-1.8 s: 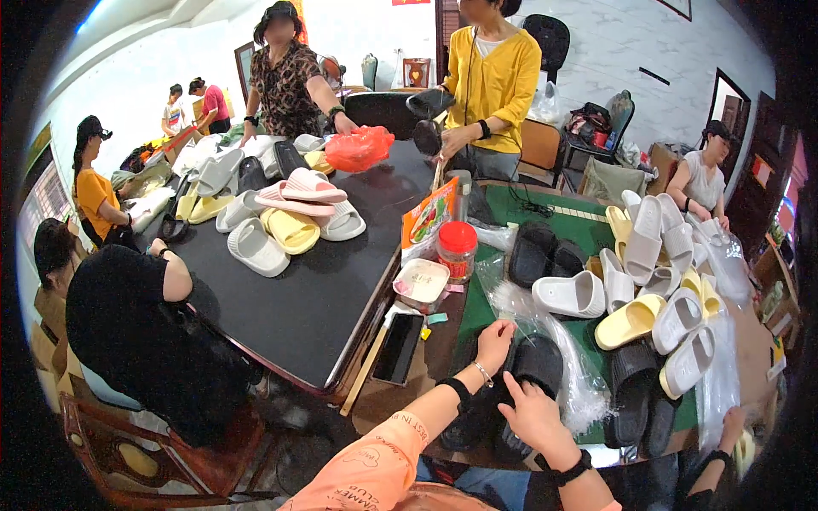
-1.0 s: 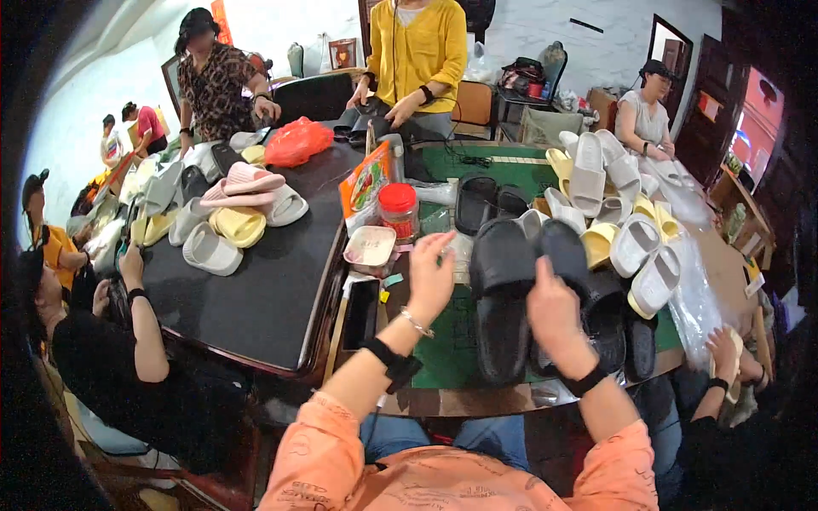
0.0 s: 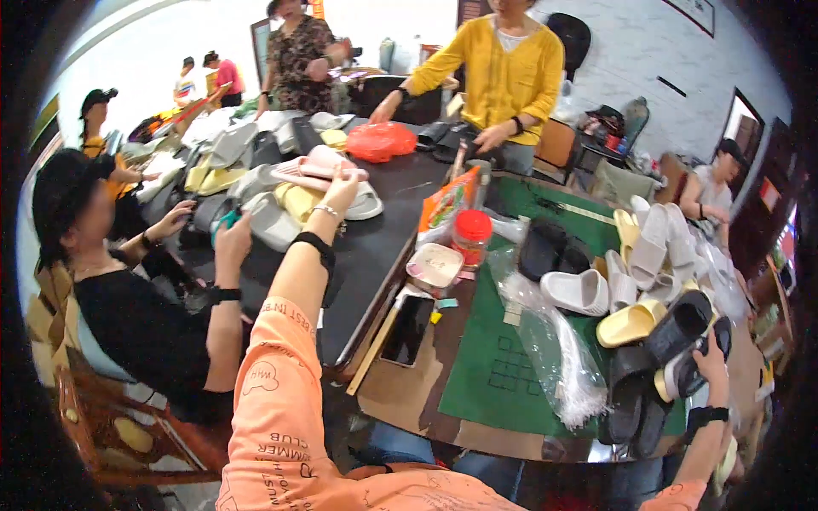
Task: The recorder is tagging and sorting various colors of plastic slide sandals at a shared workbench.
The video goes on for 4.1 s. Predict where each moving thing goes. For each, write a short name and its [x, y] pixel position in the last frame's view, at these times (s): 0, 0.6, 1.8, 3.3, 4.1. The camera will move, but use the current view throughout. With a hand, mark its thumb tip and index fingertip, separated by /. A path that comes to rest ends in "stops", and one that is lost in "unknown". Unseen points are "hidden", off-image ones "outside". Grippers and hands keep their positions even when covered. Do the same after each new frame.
pair of pink slide sandals: [317, 170] [281, 169] [582, 331] [492, 371] [486, 374]
left hand: [316, 178]/[323, 177] [315, 186]/[304, 185] [484, 369]/[485, 337] [486, 384]/[479, 350] [494, 365]/[481, 357]
right hand: [686, 343]/[701, 312] [645, 377]/[655, 350] [610, 361]/[580, 320] [526, 391]/[535, 371] [590, 405]/[585, 414]

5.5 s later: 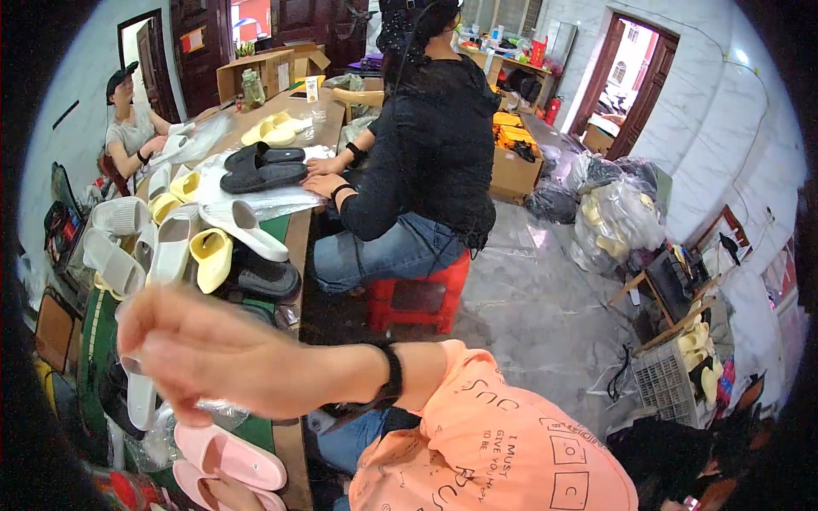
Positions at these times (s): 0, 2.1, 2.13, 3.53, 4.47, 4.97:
left hand: [218, 428]/[215, 426] [185, 463]/[188, 462] [183, 464]/[187, 464] [178, 434]/[182, 432] [159, 461]/[164, 464] [185, 455]/[188, 459]
right hand: [163, 337]/[153, 355] [204, 477]/[200, 480] [206, 480]/[204, 487] [243, 498]/[249, 503] [244, 483]/[241, 476] [271, 507]/[271, 501]

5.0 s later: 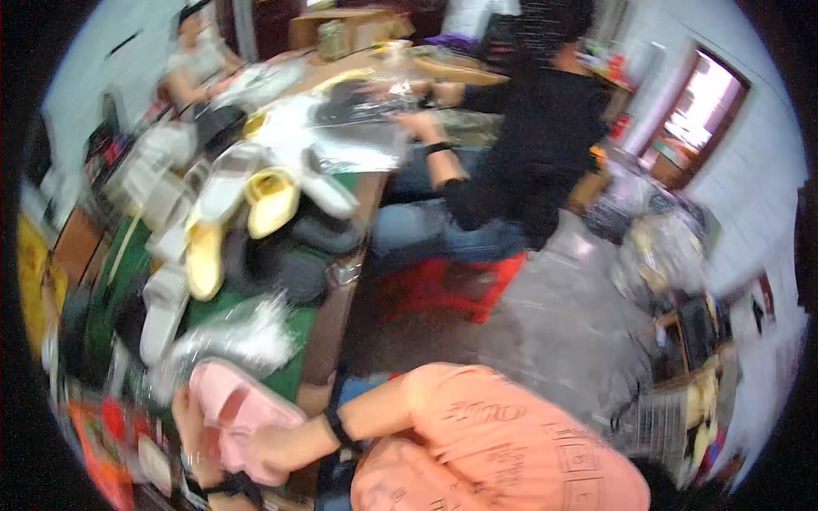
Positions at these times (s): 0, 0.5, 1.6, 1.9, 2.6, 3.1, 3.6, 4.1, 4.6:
left hand: [196, 389]/[198, 394] [204, 387]/[205, 391] [207, 376]/[210, 378] [204, 375]/[209, 374] [189, 387]/[194, 386] [181, 389]/[183, 382] [178, 393]/[183, 391] stops
right hand: [274, 461]/[275, 455] [247, 423]/[247, 423] [252, 414]/[253, 404] [251, 413]/[254, 406] [197, 382]/[195, 377] [183, 392]/[183, 386] [186, 390]/[185, 385] [187, 390]/[186, 384] [187, 403]/[187, 402]

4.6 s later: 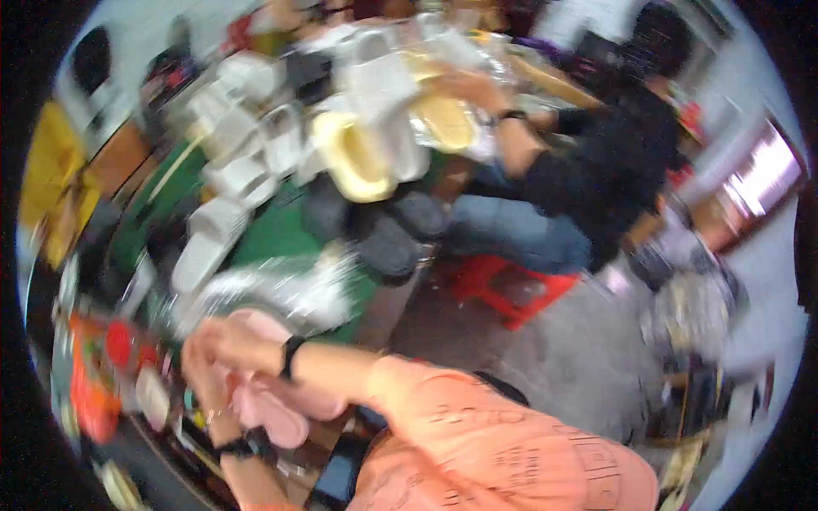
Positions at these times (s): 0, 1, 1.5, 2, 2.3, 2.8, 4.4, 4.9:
pair of pink slide sandals: [271, 381] [286, 367] [268, 375] [273, 369] [272, 387] [266, 376] [268, 373] [216, 367]
left hand: [198, 339]/[203, 331] [216, 325]/[226, 327] [196, 329]/[201, 326] [203, 328]/[212, 329] [205, 339]/[209, 336] [221, 375]/[219, 369] [272, 377]/[247, 364] [233, 389]/[220, 387]
right hand: [207, 347]/[207, 346] [227, 330]/[223, 335] [214, 331]/[216, 330] [215, 329]/[218, 326] [215, 342]/[216, 342] [219, 326]/[220, 320] [363, 283]/[329, 267] unknown

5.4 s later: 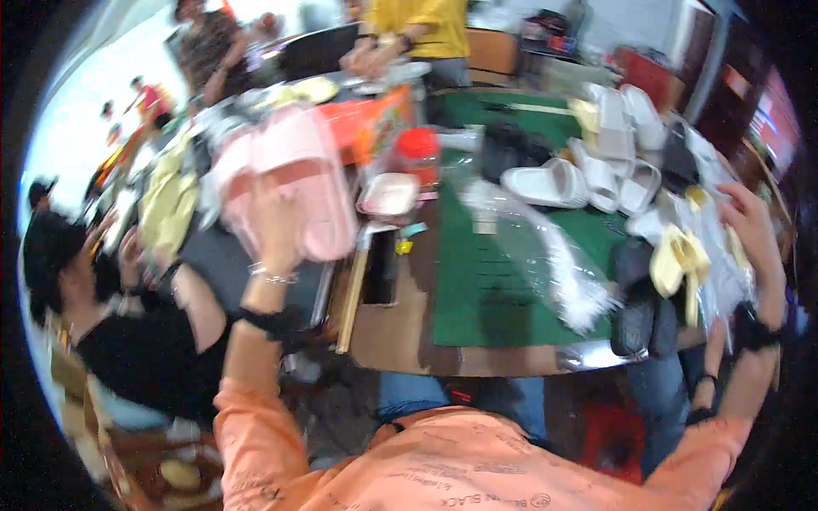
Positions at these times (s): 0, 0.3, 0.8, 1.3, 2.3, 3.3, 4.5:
pair of pink slide sandals: [284, 183] [262, 201] [317, 120] [569, 184] [574, 185] [579, 157] [665, 208]
pair of light grey slide sandals: [255, 217] [255, 217] [255, 217] [255, 217] [255, 217] [255, 217] [233, 232]
left hand: [294, 196]/[275, 180] [287, 189]/[278, 179] [341, 166]/[311, 146] [576, 224]/[559, 203] [584, 197]/[564, 171] [585, 221]/[572, 173] [223, 242]/[215, 242]
right hand: [728, 209]/[720, 191] [726, 253]/[724, 246] [671, 253]/[673, 236] [598, 243]/[572, 219] [618, 283]/[580, 234] [609, 239]/[604, 223] [663, 210]/[653, 205]

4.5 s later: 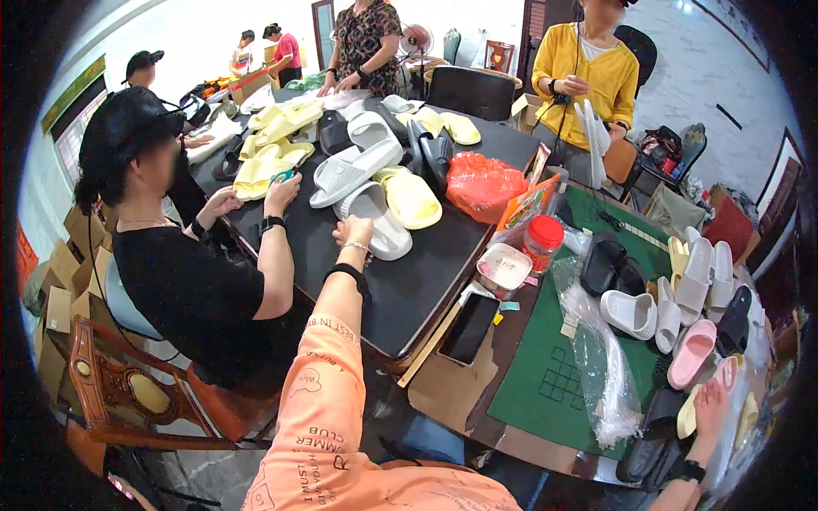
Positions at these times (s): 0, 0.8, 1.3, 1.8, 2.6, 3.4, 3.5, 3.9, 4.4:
pair of light grey slide sandals: [376, 220] [367, 179] [356, 133] [595, 306] [580, 396] [565, 388] [565, 388] [562, 386] [576, 387]
left hand: [361, 223]/[353, 217] [377, 188]/[360, 171] [359, 171]/[334, 134] [544, 332]/[546, 267] [531, 393]/[553, 371] [551, 396]/[566, 365] [550, 397]/[566, 365] [548, 397]/[567, 367] [580, 407]/[574, 407]
right hand: [718, 385]/[714, 378] [645, 350]/[638, 348] [617, 346]/[607, 344] [581, 361]/[576, 335] [614, 425]/[620, 425] [665, 450]/[662, 449] [676, 453]/[673, 452] unknown

